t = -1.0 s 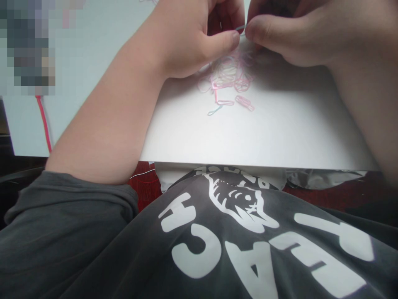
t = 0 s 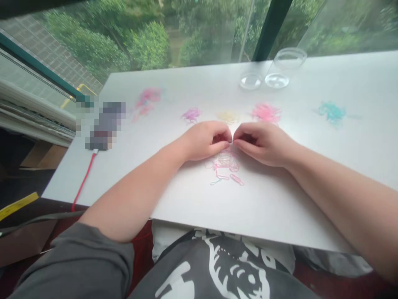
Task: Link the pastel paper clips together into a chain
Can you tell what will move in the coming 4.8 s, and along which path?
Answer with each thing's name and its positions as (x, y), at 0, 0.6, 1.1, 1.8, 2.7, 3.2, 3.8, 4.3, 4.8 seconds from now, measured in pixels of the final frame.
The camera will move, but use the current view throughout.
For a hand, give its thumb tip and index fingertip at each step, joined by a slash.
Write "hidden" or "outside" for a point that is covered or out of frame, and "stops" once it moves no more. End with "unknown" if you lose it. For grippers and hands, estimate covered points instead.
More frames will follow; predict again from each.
teal paper clip: (233, 141) hidden hidden hidden hidden hidden hidden (322, 120) (322, 120)
left hand: (225, 145)/(227, 145) (222, 142)/(222, 145) (223, 142)/(223, 144) (224, 137)/(220, 142) (219, 133)/(217, 137) (216, 131)/(217, 133) (208, 122)/(211, 125) (216, 139)/(221, 140) (217, 140)/(218, 143)
right hand: (236, 144)/(237, 146) (237, 143)/(237, 147) (235, 145)/(235, 146) (244, 138)/(242, 142) (318, 110)/(325, 106) (307, 103)/(318, 98) (330, 92)/(324, 94) (237, 145)/(224, 139) (229, 137)/(225, 142)

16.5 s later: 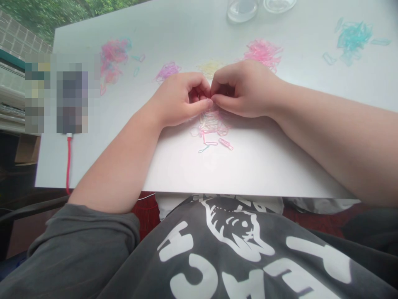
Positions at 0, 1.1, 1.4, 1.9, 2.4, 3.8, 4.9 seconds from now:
left hand: (210, 106)/(208, 102) (215, 106)/(210, 103) (219, 105)/(207, 102) (216, 106)/(209, 103) (211, 104)/(211, 102) (205, 106)/(209, 99) (206, 105)/(210, 98)
right hand: (219, 99)/(218, 102) (218, 100)/(218, 102) (218, 101)/(218, 101) (218, 100)/(218, 102) (220, 100)/(218, 100) (219, 99)/(213, 95) (219, 99)/(211, 93)

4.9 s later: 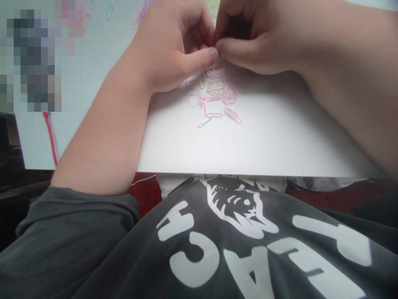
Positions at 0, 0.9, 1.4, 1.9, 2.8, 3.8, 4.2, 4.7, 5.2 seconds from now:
right hand: (226, 47)/(215, 43) (227, 45)/(216, 42) (224, 48)/(215, 43) (227, 47)/(222, 49) (224, 50)/(223, 55) stops

